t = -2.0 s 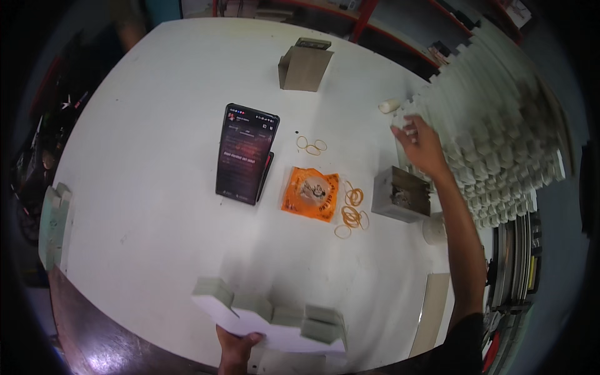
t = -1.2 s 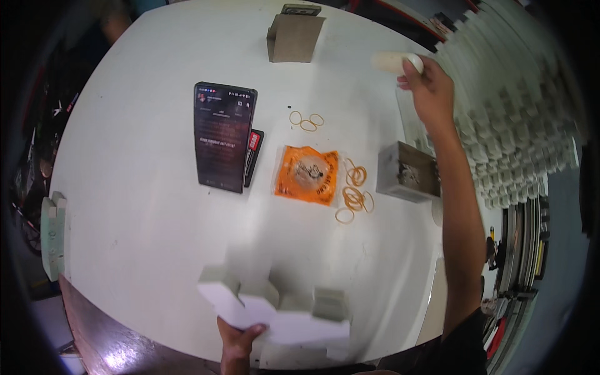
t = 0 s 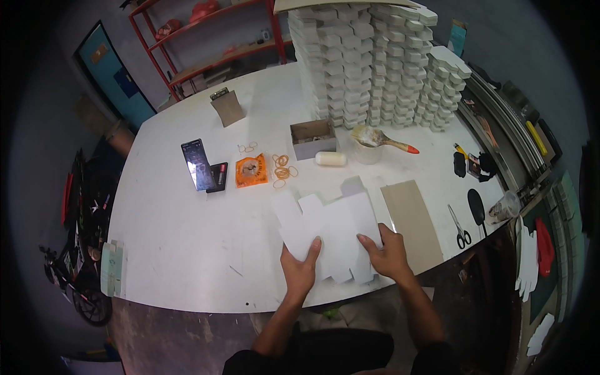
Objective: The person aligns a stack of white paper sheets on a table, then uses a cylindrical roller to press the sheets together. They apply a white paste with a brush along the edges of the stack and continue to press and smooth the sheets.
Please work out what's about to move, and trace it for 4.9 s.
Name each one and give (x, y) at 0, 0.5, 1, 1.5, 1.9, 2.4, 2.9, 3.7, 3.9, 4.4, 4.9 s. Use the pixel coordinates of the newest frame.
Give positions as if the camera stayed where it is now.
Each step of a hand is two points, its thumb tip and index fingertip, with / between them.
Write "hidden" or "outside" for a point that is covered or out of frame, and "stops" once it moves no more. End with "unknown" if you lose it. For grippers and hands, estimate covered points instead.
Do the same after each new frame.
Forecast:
stack of white die-cut paper sheets: (330, 232) (331, 234) (336, 237) (371, 242) (377, 241) (377, 244) (370, 248) (355, 252) (362, 253) (366, 247) (367, 245)
left hand: (317, 240)/(307, 231) (313, 250)/(306, 241) (313, 249)/(313, 240) (332, 244)/(309, 221) (383, 262)/(381, 227) (377, 260)/(385, 235) (364, 264)/(372, 240) unknown
right hand: (359, 238)/(368, 230) (365, 239)/(380, 224) (373, 246)/(381, 226) (398, 250)/(399, 229) (397, 253)/(397, 238) (398, 250)/(401, 242) (398, 251)/(405, 247) (392, 259)/(404, 253) (402, 251)/(414, 252) (363, 277)/(369, 263) (357, 282)/(362, 273)

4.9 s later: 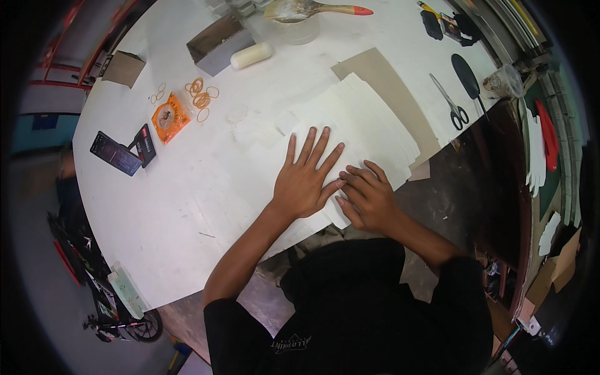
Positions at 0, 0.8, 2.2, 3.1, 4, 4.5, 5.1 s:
stack of white die-cut paper sheets: (337, 148) (328, 159) (329, 156) (334, 159) (284, 200) (282, 210) (285, 214)
cream cylindrical roller: (251, 56) (258, 72) (315, 152) (388, 49) (337, 12) stops
left hand: (341, 182)/(340, 143) (344, 182)/(338, 145) (336, 196)/(303, 146) (332, 195)/(297, 146) (246, 204)/(235, 196) (243, 214)/(237, 205) (246, 214)/(239, 205)
right hand: (340, 199)/(342, 186) (258, 78)/(269, 63) (336, 157)/(348, 167) (386, 51)/(389, 39) (301, 199)/(299, 162) (368, 254)/(435, 207) (335, 207)/(359, 149)

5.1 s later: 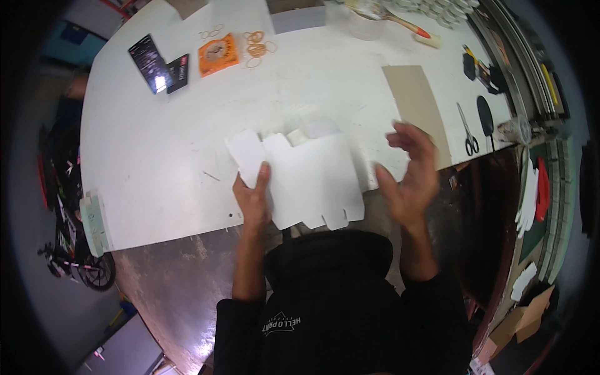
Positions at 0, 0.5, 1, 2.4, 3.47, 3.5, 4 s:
stack of white die-cut paper sheets: (302, 178) (265, 172) (279, 170) (267, 165) (273, 180) (275, 180) (266, 166)
left hand: (265, 164)/(257, 156) (248, 192)/(239, 161) (261, 182)/(255, 163) (209, 207)/(216, 163) (198, 191)/(219, 168) (199, 187)/(219, 167) (196, 209)/(210, 152)
right hand: (371, 169)/(409, 121) (327, 166)/(309, 141) (322, 177)/(322, 150) (322, 165)/(325, 147) (314, 178)/(324, 156) (315, 180)/(325, 158) (316, 169)/(321, 142)

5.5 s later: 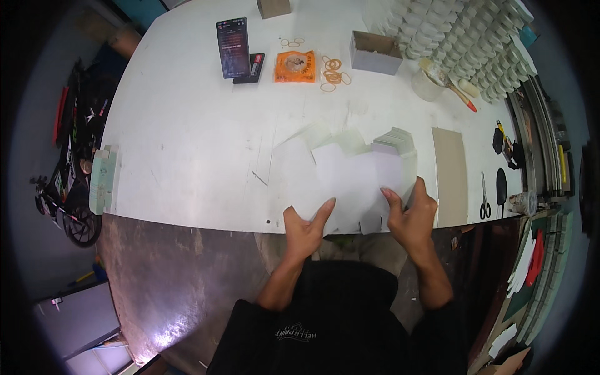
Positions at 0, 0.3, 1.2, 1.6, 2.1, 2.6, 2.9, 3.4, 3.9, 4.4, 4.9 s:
stack of white die-cut paper sheets: (347, 183) (356, 181) (376, 152) (340, 172) (342, 159) (347, 160) (349, 177) (359, 171) (344, 166) (348, 174) (379, 178)
left hand: (330, 201)/(327, 193) (337, 197)/(335, 186) (345, 172)/(341, 156) (320, 191)/(310, 168) (315, 180)/(303, 153) (334, 177)/(319, 159) (336, 190)/(325, 169) (346, 187)/(337, 171) (334, 181)/(324, 168) (326, 170)/(323, 162) (349, 172)/(347, 167)
right hand: (387, 195)/(402, 177) (402, 189)/(418, 173) (423, 172)/(425, 155) (384, 185)/(384, 164) (378, 178)/(386, 149) (384, 178)/(391, 157) (384, 185)/(387, 167) (388, 183)/(391, 170) (378, 177)/(384, 164) (387, 184)/(379, 175) (413, 187)/(410, 183)

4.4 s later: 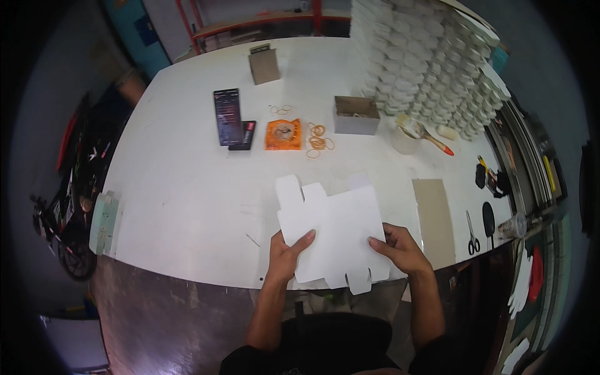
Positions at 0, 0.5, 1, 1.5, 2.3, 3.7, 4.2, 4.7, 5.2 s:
stack of white die-cut paper sheets: (333, 234) (360, 237) (381, 236) (413, 227) (391, 229) (386, 234) (398, 233) (394, 232) (388, 231)
left hand: (312, 232)/(310, 225) (335, 233)/(333, 228) (356, 235)/(350, 226) (405, 216)/(393, 189) (417, 250)/(425, 217) (399, 251)/(406, 219) unknown
right hand: (369, 240)/(362, 233) (395, 240)/(393, 237) (416, 248)/(412, 235) (434, 242)/(431, 236) (420, 240)/(419, 235) (414, 240)/(426, 233) (434, 260)/(427, 251) (421, 249)/(428, 246) (419, 238)/(425, 228)

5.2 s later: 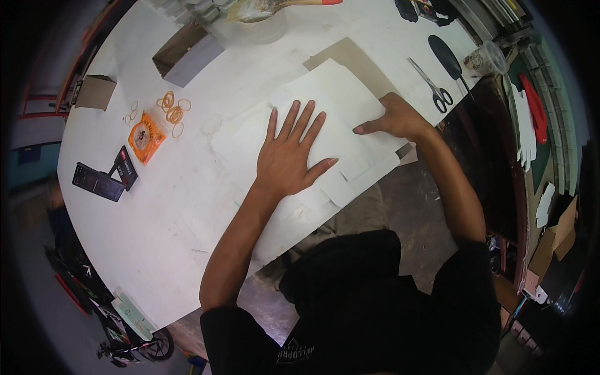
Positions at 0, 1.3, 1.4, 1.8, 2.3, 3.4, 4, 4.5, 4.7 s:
stack of white die-cut paper sheets: (314, 141) (305, 154) (301, 152) (305, 151) stops
cream cylindrical roller: outside outside outside outside outside outside (373, 10) (366, 96) (357, 115)
right hand: (357, 131)/(360, 108) (362, 123)/(367, 104) (363, 134)/(377, 115) (373, 115)/(386, 106) (364, 111)/(373, 121) outside (373, 9)/(384, 7) (350, 87)/(358, 68) (335, 106)/(344, 100)

